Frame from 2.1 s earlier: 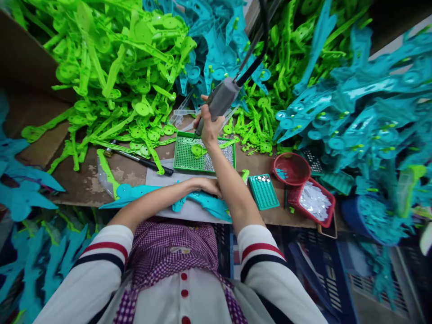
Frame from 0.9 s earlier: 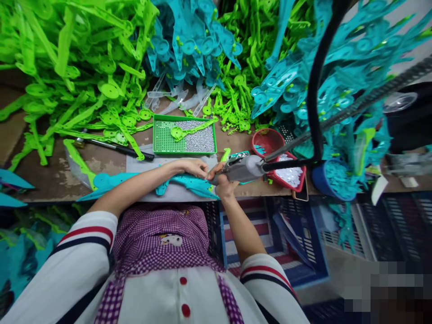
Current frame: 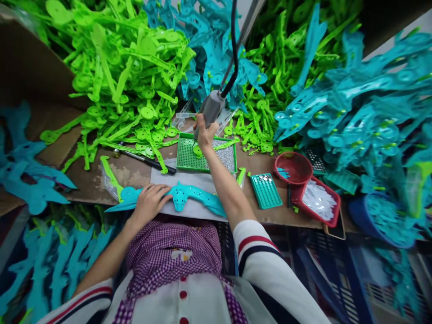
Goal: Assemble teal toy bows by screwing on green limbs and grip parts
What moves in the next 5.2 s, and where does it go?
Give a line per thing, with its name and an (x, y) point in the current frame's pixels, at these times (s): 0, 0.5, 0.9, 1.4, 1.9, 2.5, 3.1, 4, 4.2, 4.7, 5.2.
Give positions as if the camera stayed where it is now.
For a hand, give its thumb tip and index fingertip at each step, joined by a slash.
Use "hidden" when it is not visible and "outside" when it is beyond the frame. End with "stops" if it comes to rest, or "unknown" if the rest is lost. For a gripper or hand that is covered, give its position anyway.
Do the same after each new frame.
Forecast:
grey electric screwdriver: (211, 110) (209, 111) (256, 122) (250, 183) (237, 183) (227, 139) (218, 143) (217, 144) (217, 143) (289, 203) (275, 214)
left hand: (169, 195)/(172, 190) (171, 191)/(174, 187) (174, 190)/(176, 179) (200, 199)/(205, 189) (201, 199)/(205, 190) (204, 202)/(206, 189) (204, 201)/(206, 190) stops
right hand: (198, 112)/(194, 119) (197, 112)/(193, 120) (232, 130)/(219, 127) (238, 188)/(222, 177) (218, 187)/(214, 187) (215, 144)/(204, 143) (206, 148)/(198, 147) (202, 149)/(197, 150) (205, 147)/(197, 146) (274, 206)/(250, 184) (257, 222)/(239, 206)

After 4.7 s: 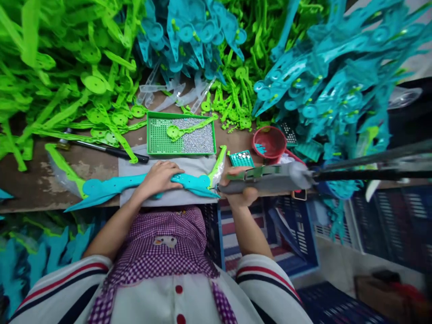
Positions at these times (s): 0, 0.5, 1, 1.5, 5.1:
grey electric screwdriver: (267, 181) (246, 184) (265, 164) (249, 163) (183, 72)
left hand: (183, 185)/(185, 173) (182, 184)/(184, 172) (199, 198)/(197, 188) (225, 192)/(225, 197) (85, 191)/(59, 188)
right hand: (252, 187)/(228, 164) (236, 203)/(219, 187) (259, 190)/(239, 172) (251, 189)/(231, 177) (290, 160)/(290, 158)

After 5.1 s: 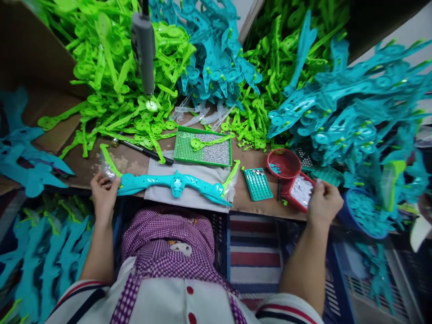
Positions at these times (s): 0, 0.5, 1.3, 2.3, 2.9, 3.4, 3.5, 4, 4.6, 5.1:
teal toy bow with green limbs: (177, 183) (175, 187) (178, 187) (176, 185) (177, 191) (178, 172) (178, 168) (182, 168) (177, 173) (178, 177)
left hand: (120, 179)/(103, 173) (117, 182)/(104, 174) (112, 188)/(89, 181) (101, 177)/(104, 178) (80, 186)/(85, 175) unknown
right hand: (302, 179)/(303, 178) (197, 178)/(199, 174) (200, 186)/(200, 181) (125, 188)/(124, 198) (241, 169)/(251, 168) (265, 155)/(264, 168) (265, 154)/(264, 166) (279, 157)/(275, 165) (271, 184)/(264, 185) (258, 185)/(247, 186)

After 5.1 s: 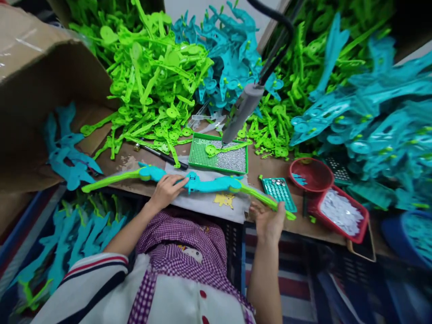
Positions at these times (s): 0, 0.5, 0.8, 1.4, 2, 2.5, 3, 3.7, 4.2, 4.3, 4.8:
teal toy bow with green limbs: (192, 183) (190, 186) (188, 189) (189, 186) (193, 183) (184, 185) (184, 186) (185, 186) (196, 186) stops
small black-handled hammer: (159, 154) (159, 154) (166, 152) (121, 161) (118, 133) (237, 217) (237, 219) (256, 230) (213, 202) (184, 196) (168, 186)
left hand: (184, 186)/(189, 180) (163, 168)/(169, 163) (158, 152)/(164, 149) (137, 157)/(127, 152) (145, 179)/(123, 171) (216, 195)/(223, 180) (214, 197)/(222, 184) (218, 196)/(226, 183) (154, 188)/(152, 179) (128, 187)/(121, 180) (124, 186)/(122, 180)
right hand: (278, 197)/(266, 197) (224, 204)/(222, 211) (190, 193)/(190, 201) (155, 164)/(139, 179) (118, 152)/(123, 156) (234, 217)/(230, 223) (236, 221)/(231, 225) (255, 233)/(253, 243) (206, 201)/(205, 211) (184, 199)/(186, 207) (163, 186)/(170, 189)

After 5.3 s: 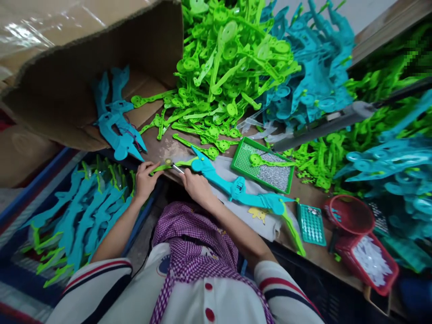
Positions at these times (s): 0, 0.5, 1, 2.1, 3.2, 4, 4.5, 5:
teal toy bow with green limbs: (237, 189) (238, 190) (248, 182) (241, 177) (250, 179) (249, 187) (241, 184) (248, 187)
small black-handled hammer: (180, 171) (203, 142) (198, 150) stops
left hand: (160, 169)/(159, 163) (152, 168)/(147, 165) (150, 129)/(147, 133) (215, 166)/(210, 162) (201, 165)/(201, 157) (175, 159)/(178, 152) unknown
right hand: (180, 176)/(185, 177) (191, 136)/(194, 139) (212, 174)/(213, 169) (259, 186)/(256, 176) (314, 214)/(312, 200) (259, 202)/(257, 188) (251, 193)/(248, 181) (295, 214)/(290, 205)

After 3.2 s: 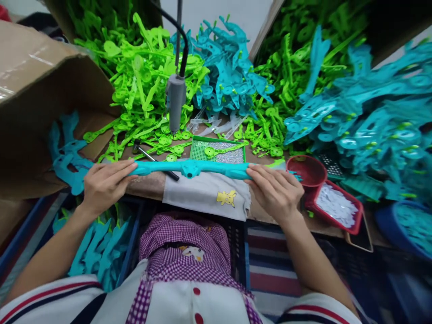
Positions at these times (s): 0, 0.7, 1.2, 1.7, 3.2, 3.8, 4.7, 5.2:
teal toy bow with green limbs: (190, 168) (190, 176) (189, 175) (197, 176) (138, 234) (73, 289) hidden hidden
teal bow half shell: (73, 149) (73, 149) (73, 149) (73, 149) (73, 149) (73, 149) (65, 170) (155, 166)
left hand: (136, 172)/(139, 165) (118, 174)/(121, 167) unknown
right hand: (245, 178)/(240, 168) (204, 185)/(200, 174) (196, 180)/(192, 171) (239, 184)/(235, 178) unknown

